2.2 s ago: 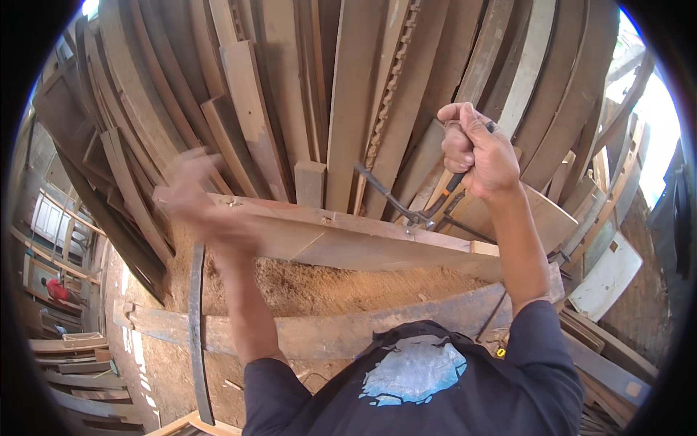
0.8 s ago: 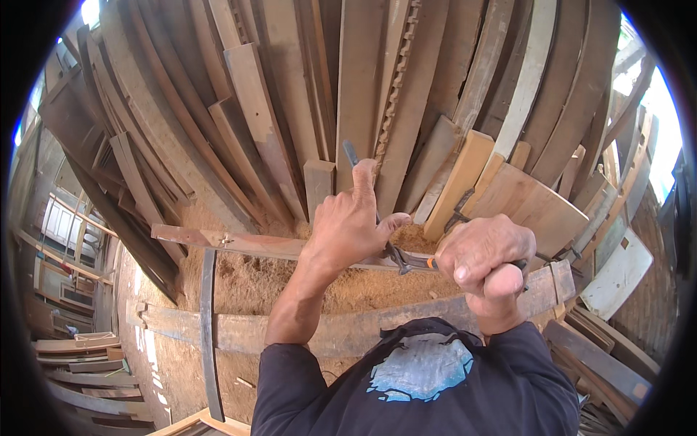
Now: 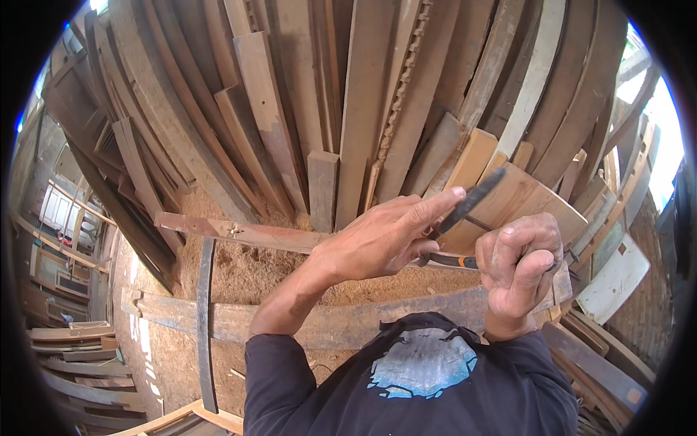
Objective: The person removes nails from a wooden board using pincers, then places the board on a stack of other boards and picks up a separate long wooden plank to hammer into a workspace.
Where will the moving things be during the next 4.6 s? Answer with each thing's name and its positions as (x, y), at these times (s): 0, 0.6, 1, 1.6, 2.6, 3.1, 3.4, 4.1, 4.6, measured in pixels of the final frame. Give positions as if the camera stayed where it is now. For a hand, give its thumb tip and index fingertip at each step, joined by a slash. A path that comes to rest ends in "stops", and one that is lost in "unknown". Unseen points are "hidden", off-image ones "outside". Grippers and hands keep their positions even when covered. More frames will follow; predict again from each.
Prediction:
black pincers with orange band: (446, 258) (455, 266) (462, 256) (463, 226) (415, 195) (345, 186) (310, 193) (307, 198) (330, 169)
wide glued wooden board: (300, 242) (300, 242) (300, 242) (300, 242) (341, 231) (318, 229) (302, 231) (294, 236) (305, 228)
left hand: (431, 248)/(452, 182) (432, 257)/(472, 209) (429, 251)/(459, 211) (396, 210)/(401, 196) (319, 190)/(312, 199) (284, 192)/(285, 209) (262, 196)/(273, 212) (256, 195)/(271, 208) (263, 176)/(269, 192)
right hand: (551, 265)/(501, 236) (540, 270)/(503, 218) (536, 221)/(490, 168) (511, 159)/(498, 165) (426, 112)/(412, 142) (292, 124)/(327, 153) (243, 149)/(287, 165) (220, 168)/(248, 180) (279, 118)/(292, 129)

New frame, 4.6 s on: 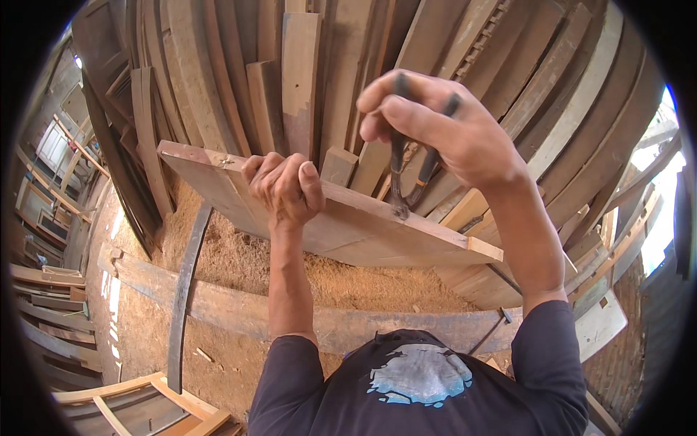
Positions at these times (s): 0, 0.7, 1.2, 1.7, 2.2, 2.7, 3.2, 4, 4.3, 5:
black pincers with orange band: (412, 174) (412, 209) (409, 221) (420, 223) (434, 211) (429, 224) (443, 218) (423, 210) (395, 201) (351, 198)
wide glued wooden board: (340, 227) (341, 231) (363, 231) (299, 228) (309, 218) (304, 225) (300, 223) (352, 250) (349, 246) (331, 247)
left hand: (305, 161)/(303, 179) (299, 170)/(295, 175) (367, 220)/(359, 176) (400, 253)/(361, 222) (402, 198)/(387, 187) (399, 219)/(390, 171) (411, 227)/(426, 176) (345, 202)/(343, 184) (341, 193)/(334, 203) (316, 202)/(317, 207)
right hand: (380, 105)/(373, 121) (481, 65)/(444, 94) (491, 76)/(464, 103) (495, 104)/(465, 131) (525, 137)/(491, 142) (537, 154)/(494, 156) (539, 159)/(474, 107) (420, 106)/(418, 150) (346, 102)/(366, 143) (267, 132)/(303, 152)

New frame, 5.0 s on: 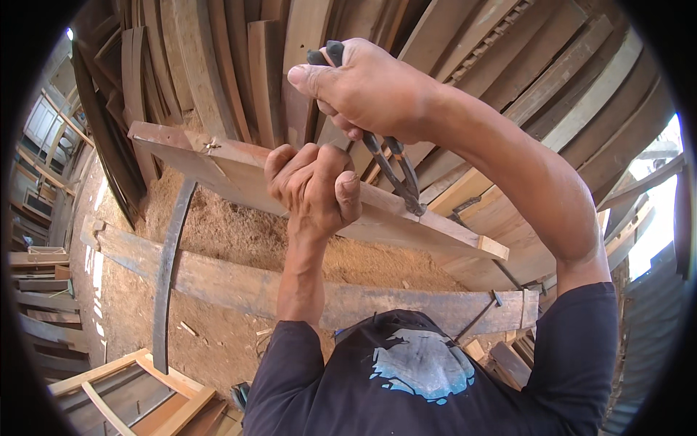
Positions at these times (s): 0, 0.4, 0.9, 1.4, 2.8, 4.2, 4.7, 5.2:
black pincers with orange band: (387, 163) (400, 138) (494, 189) (486, 167) (385, 136) (448, 138) (409, 109) (479, 143)
wide glued wooden board: (359, 218) (360, 207) (360, 213) (362, 208) (356, 209) (371, 199) (355, 193) (371, 191)
left hand: (345, 165)/(337, 171) (353, 145)/(341, 152) (341, 145)/(331, 158) (338, 148)/(330, 158) (346, 146)/(338, 155) (344, 143)/(339, 157) (340, 136)/(330, 149) (352, 135)/(342, 146)
right hand: (292, 77)/(336, 104) (326, 43)/(346, 69) (576, 123)/(498, 72) (560, 85)/(468, 62) (302, 59)/(329, 75) (433, 10)/(444, 50) (375, 13)/(366, 39) (506, 43)/(493, 77)

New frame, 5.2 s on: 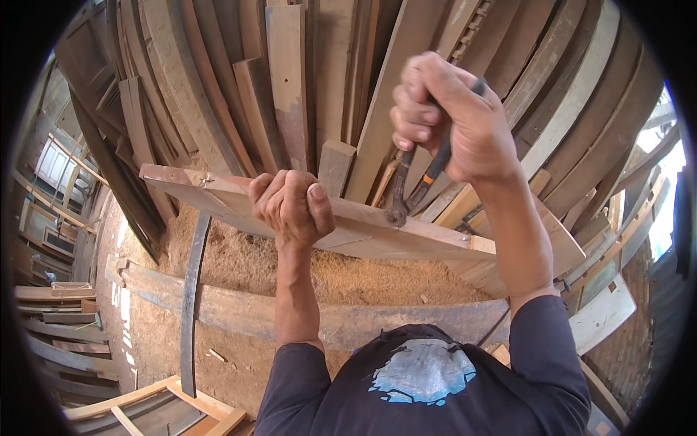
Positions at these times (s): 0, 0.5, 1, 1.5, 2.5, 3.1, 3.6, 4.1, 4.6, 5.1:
black pincers with orange band: (420, 174) (383, 140) (433, 190) (498, 221) (500, 226) (442, 201) (438, 199) (501, 221) (481, 201) (425, 192)
wide glued wooden board: (342, 229) (332, 233) (336, 238) (344, 240) (348, 239) (344, 232) (312, 245) (343, 236) (340, 232) (341, 223)
left hand: (314, 180)/(311, 190) (300, 197)/(302, 203) (285, 204)/(287, 208) (276, 201)/(278, 205) (281, 198)/(281, 204) (290, 198)/(290, 206) (289, 188)/(294, 197) (273, 190)/(276, 196) (276, 193)/(278, 197) (292, 185)/(293, 189)
right hand: (431, 53)/(426, 97) (354, 98)/(351, 110) (424, 118)/(405, 129) (586, 168)/(514, 100) (547, 157)/(511, 163) (372, 128)/(401, 149) (383, 126)/(384, 141) (566, 174)/(506, 146) (495, 113)/(495, 148) (345, 143)/(366, 151)

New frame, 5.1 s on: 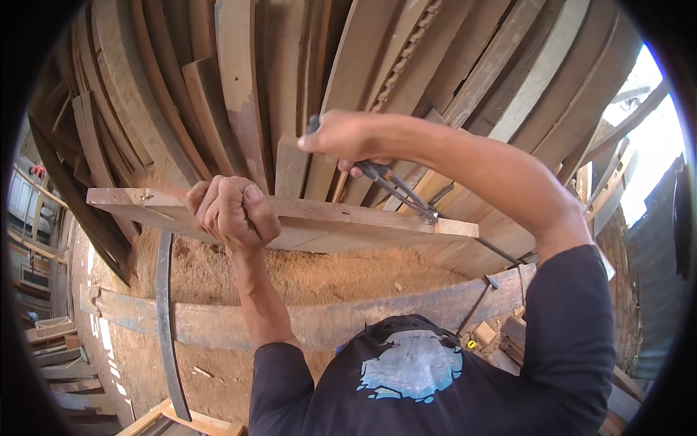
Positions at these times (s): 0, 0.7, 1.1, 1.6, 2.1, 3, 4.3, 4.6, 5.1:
black pincers with orange band: (392, 183) (473, 187) (407, 173) (421, 123) (486, 274) (472, 303) stops
wide glued wooden board: (305, 226) (304, 223) (303, 221) (289, 216) (316, 204) (318, 183) (326, 200) (297, 199) (279, 239)
left hand: (248, 190)/(249, 194) (232, 177)/(236, 183) (239, 179)/(242, 182) (197, 168)/(203, 176) (220, 134)/(223, 137) (245, 91)/(240, 94) (408, 147)/(376, 116) (448, 166)/(435, 137) (364, 273)/(361, 260)
right hand: (302, 137)/(326, 144) (483, 104)/(437, 128) (327, 95)/(357, 121) (416, 93)/(411, 101) (500, 246)/(496, 250) (489, 304)/(486, 307) (512, 153)/(511, 141) (326, 153)/(326, 96) (327, 196)/(361, 149)

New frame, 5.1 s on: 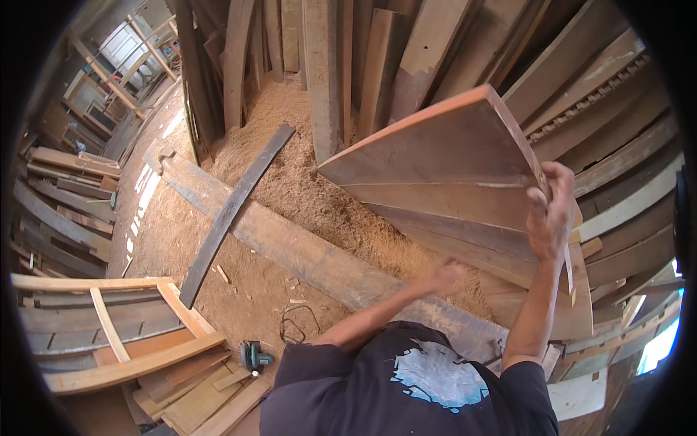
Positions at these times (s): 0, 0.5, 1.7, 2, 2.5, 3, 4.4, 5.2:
wide glued wooden board: (452, 196) (464, 247) (522, 293) (476, 291) (445, 289) (443, 299) (466, 257) (466, 235)
left hand: (460, 269)/(460, 257) (354, 180)/(382, 191) (397, 227)/(407, 211) (393, 203)/(403, 187) (353, 199)/(359, 201) (379, 238)/(365, 213) (393, 184)/(391, 179) (360, 171)/(382, 185)
right hand: (524, 187)/(542, 171) (582, 293)/(593, 277) (594, 326)/(595, 296) (606, 329)/(602, 320) (565, 323)/(559, 321) (535, 303)/(533, 308) (536, 344)/(528, 264) (582, 286)/(612, 266)

